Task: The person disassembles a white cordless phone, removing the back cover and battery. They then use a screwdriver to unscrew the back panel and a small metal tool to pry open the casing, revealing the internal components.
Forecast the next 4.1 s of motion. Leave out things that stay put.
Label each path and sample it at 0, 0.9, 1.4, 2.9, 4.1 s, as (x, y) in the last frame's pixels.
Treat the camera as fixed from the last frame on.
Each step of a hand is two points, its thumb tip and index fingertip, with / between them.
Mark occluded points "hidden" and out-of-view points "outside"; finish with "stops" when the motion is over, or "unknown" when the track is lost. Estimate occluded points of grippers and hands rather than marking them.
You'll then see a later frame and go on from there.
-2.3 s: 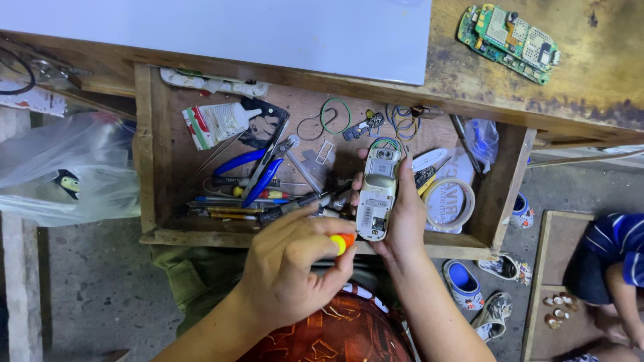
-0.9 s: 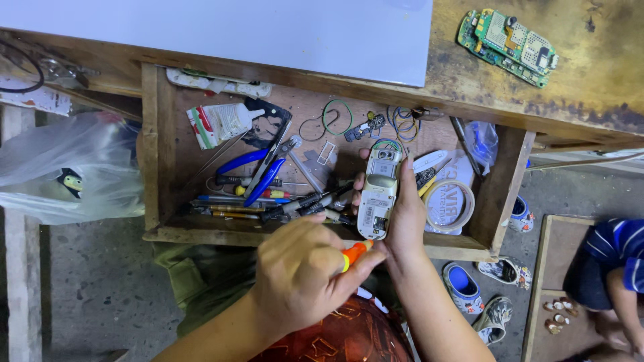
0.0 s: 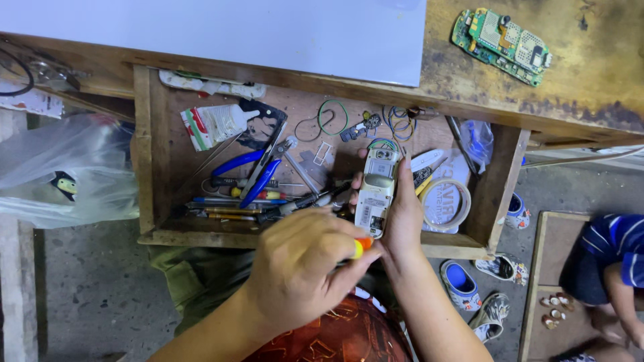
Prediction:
orange screwdriver with yellow cap: (362, 245) (356, 239) (330, 223) (330, 215) (323, 214)
left hand: (381, 252)/(352, 245) (367, 264)/(334, 237) (356, 230)/(305, 220) (349, 219)/(309, 213) (347, 208)/(311, 201)

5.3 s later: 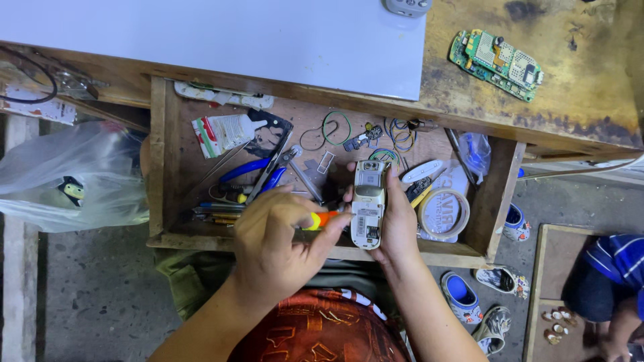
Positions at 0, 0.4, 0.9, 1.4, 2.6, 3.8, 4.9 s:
orange screwdriver with yellow cap: (325, 219) (327, 207) (340, 218) (358, 228) (363, 221) (362, 224) (350, 223)
left hand: (346, 216)/(306, 215) (342, 215)/(309, 199) (359, 227)/(316, 214) (370, 234)/(341, 221) (374, 229)/(354, 216) (374, 233)/(349, 222) (368, 235)/(330, 217)

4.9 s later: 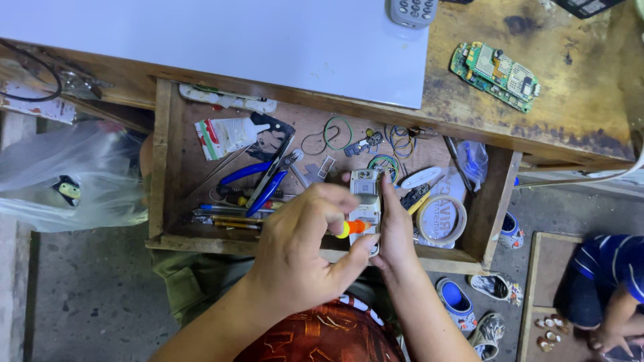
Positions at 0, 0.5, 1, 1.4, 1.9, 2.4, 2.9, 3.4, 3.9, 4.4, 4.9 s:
orange screwdriver with yellow cap: (354, 227) (361, 226) (360, 230) (347, 238) (362, 252) (371, 255) (355, 254) (356, 252) (360, 250) (334, 226) (334, 219)
left hand: (372, 239)/(336, 221) (369, 246)/(341, 225) (373, 238)/(347, 219) (359, 246)/(324, 231) (374, 259)/(345, 249) (375, 266)/(358, 252) (384, 252)/(346, 244) (380, 254)/(341, 246) (369, 263)/(335, 248) (354, 230)/(309, 221) (348, 223)/(312, 215)
right hand: (388, 176)/(349, 177) (390, 179)/(351, 179) (388, 180)/(351, 180) (399, 175)/(355, 174) (399, 177)/(356, 175) (400, 176)/(360, 174) (404, 177)/(365, 175) (406, 177)/(367, 174) (405, 176)/(366, 173) (404, 177)/(366, 174) (401, 176)/(359, 176)

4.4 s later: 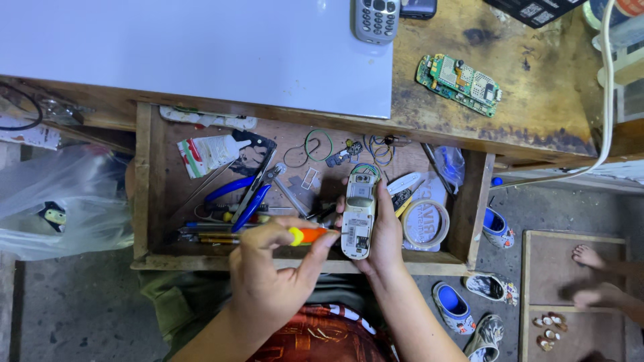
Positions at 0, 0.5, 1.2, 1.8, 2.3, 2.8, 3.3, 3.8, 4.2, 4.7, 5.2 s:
orange screwdriver with yellow cap: (312, 235) (312, 228) (330, 241) (317, 234) (312, 236) (316, 233) (312, 229) (311, 227) (314, 229) (315, 231) (311, 226)
left hand: (332, 238)/(286, 232) (327, 231)/(289, 226) (331, 249)/(316, 238) (329, 235)/(302, 227) (337, 230)/(300, 228) (336, 232)/(304, 224) (335, 228)/(298, 219) (332, 228)/(294, 220) (325, 235)/(304, 218) (324, 240)/(307, 221) (324, 235)/(291, 220)

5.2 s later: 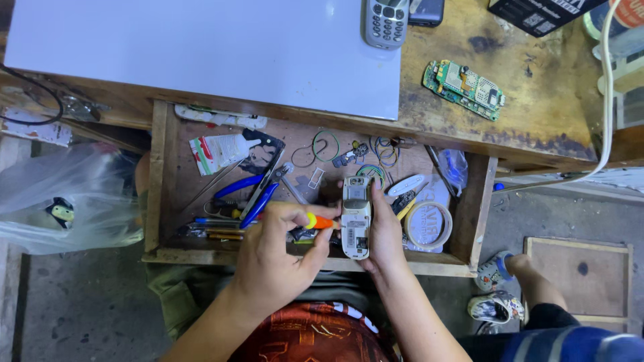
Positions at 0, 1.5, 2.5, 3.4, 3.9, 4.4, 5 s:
orange screwdriver with yellow cap: (321, 222) (324, 250) (316, 247) (315, 245) (315, 232) (315, 235) (312, 238)
left hand: (333, 232)/(302, 217) (338, 254)/(305, 245) (333, 245)/(302, 236) (332, 243)/(297, 240) (329, 233)/(294, 228) (329, 236)/(296, 233) (321, 244)/(315, 228)

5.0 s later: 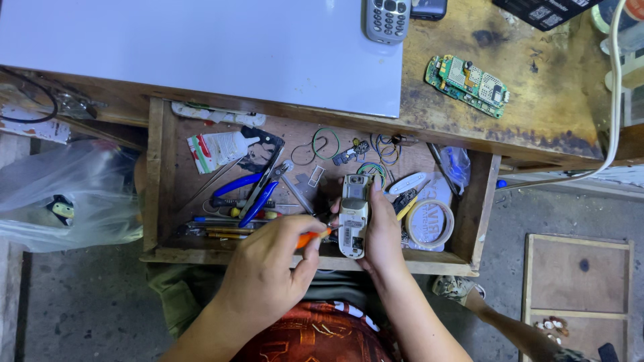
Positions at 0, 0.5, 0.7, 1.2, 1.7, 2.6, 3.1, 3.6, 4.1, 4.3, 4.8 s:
white phone body: (353, 215) (347, 215) (346, 215) (346, 214) (346, 215) (352, 212) (340, 200) (335, 198) (339, 201) (329, 202) (321, 217)
orange screwdriver with yellow cap: (310, 237) (311, 232) (298, 237) (294, 235) (292, 238) (264, 230) (289, 211) (289, 211) (289, 211) hidden hidden
left hand: (319, 244)/(312, 228) (317, 247)/(316, 219) (313, 236)/(306, 215) (307, 236)/(298, 210) (306, 239)/(296, 217) (286, 222)/(271, 213) (325, 242)/(320, 218) (313, 236)/(317, 214) (317, 241)/(315, 215) (305, 230)/(300, 210) (316, 228)/(312, 211)
right hand: (379, 183)/(342, 183) (370, 186)/(339, 196) (370, 185)/(338, 192) (369, 184)/(338, 191) (367, 182)/(336, 192) (372, 180)/(334, 182) (346, 189)/(345, 169) (334, 197)/(335, 171) (342, 196)/(350, 168) (336, 206)/(349, 167) (310, 231)/(329, 190)

